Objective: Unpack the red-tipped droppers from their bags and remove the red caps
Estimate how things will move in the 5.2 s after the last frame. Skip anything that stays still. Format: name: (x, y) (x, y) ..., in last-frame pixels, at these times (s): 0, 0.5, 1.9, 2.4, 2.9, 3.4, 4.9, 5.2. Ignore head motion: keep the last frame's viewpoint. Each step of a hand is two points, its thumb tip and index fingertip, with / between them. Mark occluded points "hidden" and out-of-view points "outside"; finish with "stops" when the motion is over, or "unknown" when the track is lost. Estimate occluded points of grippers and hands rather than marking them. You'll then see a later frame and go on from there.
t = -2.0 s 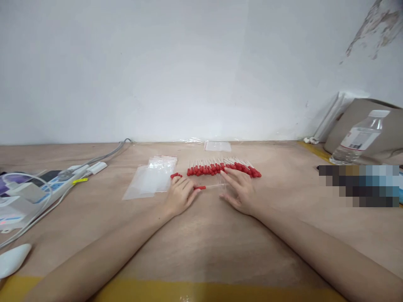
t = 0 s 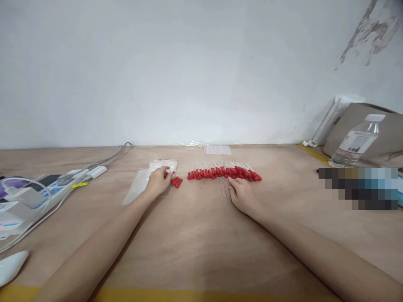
clear glass dropper tube: (225, 180) (223, 189) hidden hidden hidden hidden hidden hidden
red dropper cap: (190, 175) (190, 175) (206, 195) (208, 197) (209, 201) (207, 204) (174, 174) hidden
clear glass dropper tube: hidden hidden (216, 195) (215, 196) (214, 201) (214, 205) (218, 189) hidden
left hand: (172, 172)/(171, 168) (186, 176)/(185, 173) (199, 196)/(202, 196) (211, 199)/(213, 192) (210, 202)/(211, 202) (207, 206)/(210, 208) (173, 169)/(173, 174) (189, 174)/(187, 175)
right hand: (232, 186)/(226, 178) (224, 191)/(224, 175) (218, 198)/(211, 185) (217, 198)/(211, 194) (220, 203)/(213, 198) (224, 206)/(212, 202) (211, 191)/(217, 191) (220, 189)/(220, 187)

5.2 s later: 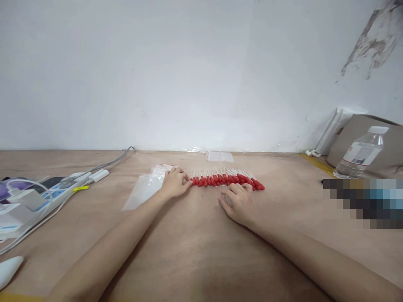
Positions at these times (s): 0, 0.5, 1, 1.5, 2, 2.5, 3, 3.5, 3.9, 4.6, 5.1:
red dropper cap: (191, 181) (192, 180) (208, 206) (210, 207) (209, 211) (187, 190) (169, 174) (172, 181) hidden hidden hidden
clear glass dropper tube: hidden hidden (220, 201) (217, 207) (215, 211) (220, 208) (227, 188) (219, 198) hidden hidden hidden
red dropper cap: hidden hidden (192, 182) (192, 182) (192, 182) (192, 182) (192, 182) (192, 182) (194, 186) (198, 195) (205, 201)
clear glass dropper tube: hidden hidden hidden hidden hidden hidden hidden hidden hidden (214, 189) (218, 205)
left hand: (191, 181)/(188, 182) (193, 180)/(189, 181) (201, 208)/(204, 207) (212, 211)/(215, 204) (212, 211)/(209, 214) (203, 208)/(202, 214) (173, 175)/(175, 168) (179, 179)/(178, 176) (206, 181)/(198, 181) (193, 197)/(192, 197) (200, 203)/(201, 199)
right hand: (222, 197)/(222, 195) (236, 197)/(233, 197) (224, 213)/(220, 196) (220, 209)/(217, 209) (221, 213)/(218, 214) (233, 213)/(222, 211) (234, 190)/(232, 192) (217, 199)/(221, 199) (219, 198)/(223, 194) (222, 204)/(225, 182) (218, 206)/(214, 199)

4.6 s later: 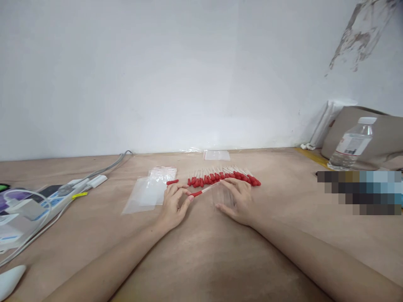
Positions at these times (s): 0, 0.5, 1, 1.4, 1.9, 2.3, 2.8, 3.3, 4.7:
red dropper cap: (196, 194) (203, 200) (206, 206) (205, 209) (203, 209) (170, 174) (173, 173) hidden hidden
clear glass dropper tube: (211, 187) (215, 202) (211, 207) (210, 209) (211, 209) (222, 186) (216, 194) hidden hidden
red dropper cap: hidden (189, 182) (189, 182) (189, 182) (189, 182) (189, 182) (189, 182) (187, 180) (205, 205)
left hand: (190, 196)/(190, 196) (198, 202)/(199, 198) (206, 208)/(206, 209) (205, 209)/(202, 214) (201, 207)/(200, 212) (169, 176)/(173, 173) (179, 173)/(175, 174) (189, 182)/(185, 185) (205, 209)/(209, 207)
right hand: (219, 202)/(222, 180) (216, 204)/(212, 198) (214, 208)/(213, 207) (216, 210)/(213, 208) (222, 208)/(214, 206) (227, 189)/(223, 186) (213, 196)/(216, 195) (212, 201)/(217, 197) (214, 207)/(213, 207)

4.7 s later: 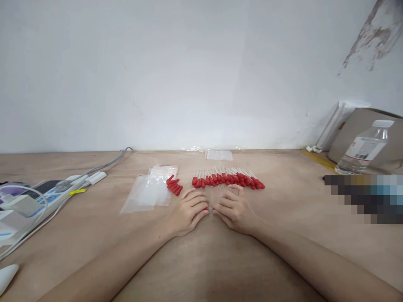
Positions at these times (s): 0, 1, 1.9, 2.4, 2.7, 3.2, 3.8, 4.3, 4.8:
red dropper cap: (207, 209) hidden (171, 179) hidden hidden hidden hidden hidden hidden
clear glass dropper tube: (213, 210) (217, 208) (221, 196) hidden hidden hidden hidden hidden hidden
red dropper cap: (194, 181) (194, 181) (194, 181) (195, 189) (196, 193) (197, 202) (202, 206) (205, 210) (191, 195)
clear glass dropper tube: hidden hidden hidden hidden hidden (211, 197) (211, 206) (210, 210) (210, 214)
left hand: (207, 211)/(211, 209) (200, 211)/(200, 214) (172, 178)/(170, 180) (198, 179)/(191, 181) (195, 175)/(191, 180) (194, 204)/(192, 204) (202, 212)/(205, 203) (206, 211)/(206, 209) (205, 214)/(203, 214)
right hand: (216, 210)/(214, 210) (231, 210)/(220, 207) (224, 192)/(221, 194) (211, 209)/(214, 198) (213, 210)/(214, 195) (221, 209)/(219, 191) (216, 208)/(210, 204) (213, 211)/(212, 212) (216, 214)/(213, 213)

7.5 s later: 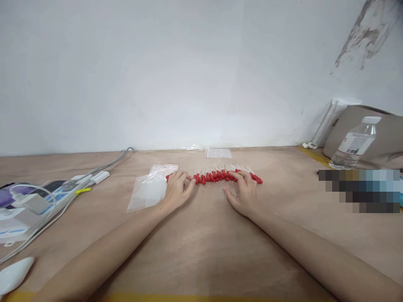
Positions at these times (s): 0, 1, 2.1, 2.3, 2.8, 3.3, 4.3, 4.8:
red dropper cap: (195, 178) (205, 203) (202, 214) (190, 198) (167, 168) (173, 178) hidden hidden
clear glass dropper tube: (200, 169) (210, 202) (208, 214) (216, 203) (215, 186) (211, 195) hidden hidden
red dropper cap: hidden (194, 179) (194, 179) (194, 179) (194, 179) (194, 179) (191, 169) (202, 198)
clear glass dropper tube: hidden hidden hidden hidden hidden hidden (200, 159) (215, 199)
left hand: (194, 181)/(192, 183) (207, 203)/(207, 203) (203, 214)/(201, 219) (195, 204)/(193, 211) (169, 171)/(171, 164) (180, 180)/(177, 180) (192, 169)/(189, 172) (200, 199)/(200, 199)
right hand: (227, 188)/(229, 175) (213, 203)/(213, 204) (220, 215)/(208, 216) (228, 206)/(216, 204) (218, 188)/(216, 189) (205, 200)/(212, 197) (226, 194)/(223, 189) (218, 205)/(214, 194)

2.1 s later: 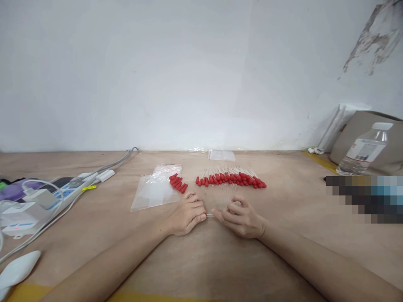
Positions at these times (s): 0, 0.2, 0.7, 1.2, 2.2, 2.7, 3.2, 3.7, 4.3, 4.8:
red dropper cap: (205, 216) (193, 199) (171, 168) (176, 178) hidden hidden hidden hidden hidden hidden
clear glass dropper tube: (211, 216) (219, 205) (218, 188) (214, 197) hidden hidden hidden hidden hidden hidden
red dropper cap: (197, 180) (197, 180) (197, 180) (197, 180) (195, 170) (205, 199) (209, 206) (208, 212) (188, 188) (167, 174)
clear glass dropper tube: hidden hidden hidden hidden (203, 161) (218, 201) (214, 206) (214, 211) (224, 187) (211, 195)
left hand: (205, 216)/(203, 220) (197, 205)/(196, 212) (172, 171)/(174, 165) (183, 181)/(180, 181) (196, 170)/(192, 173) (203, 201)/(202, 200) (211, 208)/(211, 208) (210, 212)/(207, 215) (188, 191)/(192, 189) (171, 174)/(169, 171)
right hand: (223, 217)/(210, 218) (231, 209)/(219, 206) (221, 190)/(219, 191) (207, 202)/(214, 199) (229, 197)/(226, 191) (220, 207)/(217, 196) (217, 208)/(217, 210) (221, 212)/(218, 212) (229, 191)/(224, 187) (211, 197)/(215, 198)

